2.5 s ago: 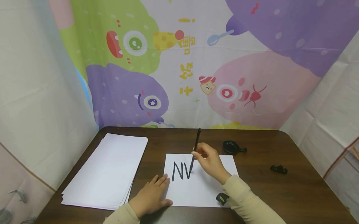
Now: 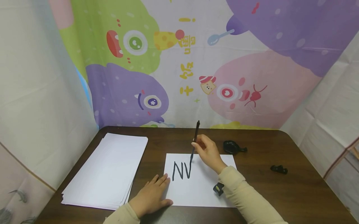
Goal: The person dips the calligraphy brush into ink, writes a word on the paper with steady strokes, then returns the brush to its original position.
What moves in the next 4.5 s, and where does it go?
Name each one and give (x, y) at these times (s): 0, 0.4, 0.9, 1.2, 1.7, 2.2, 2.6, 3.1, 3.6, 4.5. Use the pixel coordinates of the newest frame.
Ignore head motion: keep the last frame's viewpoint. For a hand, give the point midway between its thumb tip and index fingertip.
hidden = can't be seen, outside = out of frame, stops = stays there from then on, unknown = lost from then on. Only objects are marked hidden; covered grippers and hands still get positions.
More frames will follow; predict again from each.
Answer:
black calligraphy brush: (195, 142) (197, 140) (198, 143) (197, 145) (197, 146) (196, 148) (196, 150) (197, 152) (197, 155) (197, 159)
right hand: (190, 141) (193, 140) (193, 143) (193, 145) (192, 147) (192, 149) (192, 150) (192, 153) (193, 156) (193, 161)

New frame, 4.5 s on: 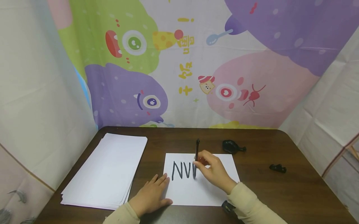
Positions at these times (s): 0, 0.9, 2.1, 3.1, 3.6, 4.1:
black calligraphy brush: (196, 159) (202, 149) (206, 143) (205, 144) (204, 146) (204, 148)
right hand: (192, 160) (197, 150) (201, 144) (200, 146) (199, 147) (199, 149)

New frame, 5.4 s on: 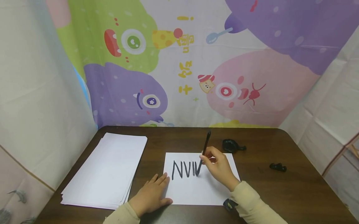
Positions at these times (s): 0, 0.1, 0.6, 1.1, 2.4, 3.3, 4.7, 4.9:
black calligraphy brush: (203, 153) (203, 153) (209, 145) (209, 142) (208, 144) (208, 147) (199, 153) (198, 153)
right hand: (199, 154) (199, 154) (204, 147) (204, 144) (203, 145) (203, 148) (195, 154) (195, 154)

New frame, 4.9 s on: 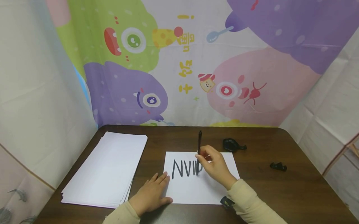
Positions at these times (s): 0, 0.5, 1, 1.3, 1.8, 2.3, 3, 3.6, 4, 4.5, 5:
black calligraphy brush: (199, 152) (208, 144) (214, 141) (216, 139) (219, 138) (218, 139) (211, 143) (207, 146) stops
right hand: (195, 153) (203, 146) (209, 142) (210, 140) (213, 138) (212, 139) (205, 143) (202, 146) stops

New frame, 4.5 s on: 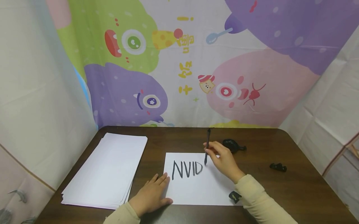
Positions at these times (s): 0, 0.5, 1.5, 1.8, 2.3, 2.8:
black calligraphy brush: (208, 147) (207, 148) (208, 152) (207, 152) (207, 154) (213, 148)
right hand: (202, 147) (201, 148) (202, 152) (202, 153) (202, 154) (207, 148)

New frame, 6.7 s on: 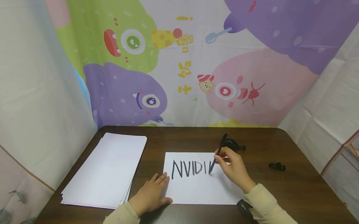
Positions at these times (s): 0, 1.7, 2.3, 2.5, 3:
black calligraphy brush: (218, 154) (225, 146) (225, 148) (225, 150) (227, 152)
right hand: (212, 154) (217, 148) (218, 150) (218, 150) (220, 153)

